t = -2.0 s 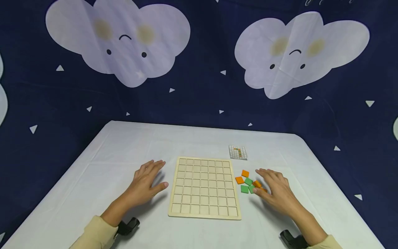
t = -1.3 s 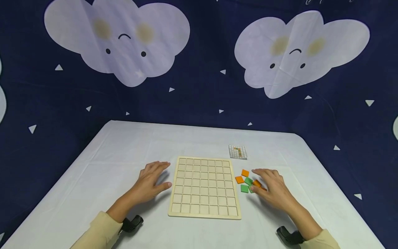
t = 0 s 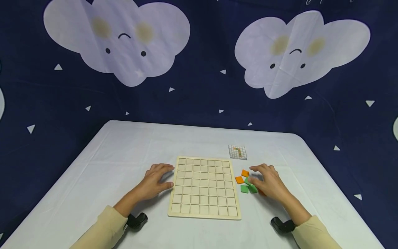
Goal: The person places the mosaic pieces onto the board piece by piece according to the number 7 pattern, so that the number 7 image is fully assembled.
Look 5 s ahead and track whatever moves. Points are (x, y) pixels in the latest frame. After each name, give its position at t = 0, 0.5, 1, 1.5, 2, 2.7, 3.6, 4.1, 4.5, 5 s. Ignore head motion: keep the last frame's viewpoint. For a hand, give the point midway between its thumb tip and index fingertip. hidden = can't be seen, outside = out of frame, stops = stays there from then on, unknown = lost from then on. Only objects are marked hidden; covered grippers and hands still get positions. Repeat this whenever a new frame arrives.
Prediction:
orange square mosaic tile: (245, 173) (245, 173) (245, 173) (245, 173) (245, 173) (245, 173) (245, 173) (240, 171) (228, 170) (218, 168)
right hand: (251, 174) (250, 173) (249, 172) (247, 173) (245, 172) (246, 174) (248, 174) (243, 173) (231, 173) (221, 170)

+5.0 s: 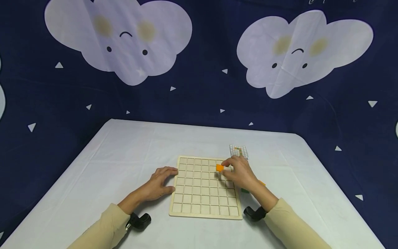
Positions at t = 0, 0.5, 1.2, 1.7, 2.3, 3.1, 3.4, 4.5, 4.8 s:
orange square mosaic tile: (220, 168) (211, 165) (203, 164) (200, 164) (197, 165) stops
right hand: (222, 170) (213, 167) (205, 165) (202, 164) (199, 166) (200, 169) (200, 169) (200, 166) (202, 163)

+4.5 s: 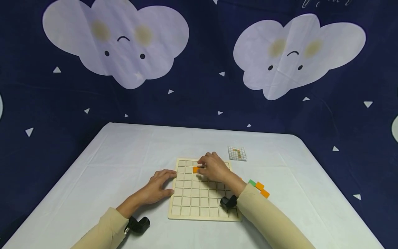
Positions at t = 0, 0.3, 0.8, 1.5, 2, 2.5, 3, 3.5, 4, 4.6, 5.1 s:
right hand: (198, 168) (200, 165) (209, 162) (222, 163) (235, 166) (243, 171) (249, 176) (251, 179) (251, 180) (252, 182) (254, 184)

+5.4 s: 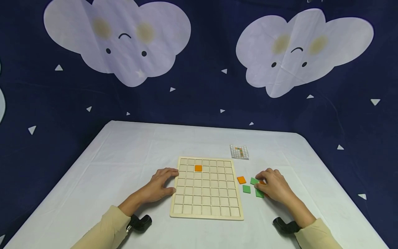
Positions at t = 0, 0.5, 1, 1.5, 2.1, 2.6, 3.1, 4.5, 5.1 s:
green square mosaic tile: (254, 181) (254, 181) (254, 181) (253, 179) (251, 176) (247, 173) (243, 171) (223, 166) (216, 165)
right hand: (257, 182) (257, 183) (257, 183) (256, 181) (254, 177) (250, 174) (246, 172) (225, 168) (218, 167)

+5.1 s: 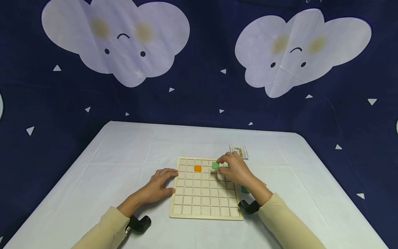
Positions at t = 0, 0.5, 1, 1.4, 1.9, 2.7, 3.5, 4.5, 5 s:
green square mosaic tile: (215, 165) (212, 165) (209, 165) (207, 166) stops
right hand: (217, 167) (213, 166) (210, 166) (209, 167) (208, 169) (206, 170) (207, 169) (221, 165) (228, 165)

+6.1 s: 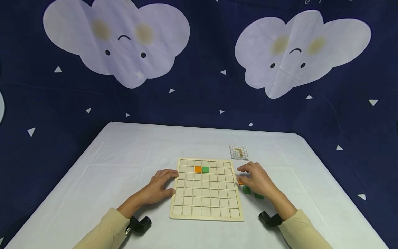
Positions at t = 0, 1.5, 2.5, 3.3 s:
right hand: (238, 175) (242, 182) (244, 184) (245, 181)

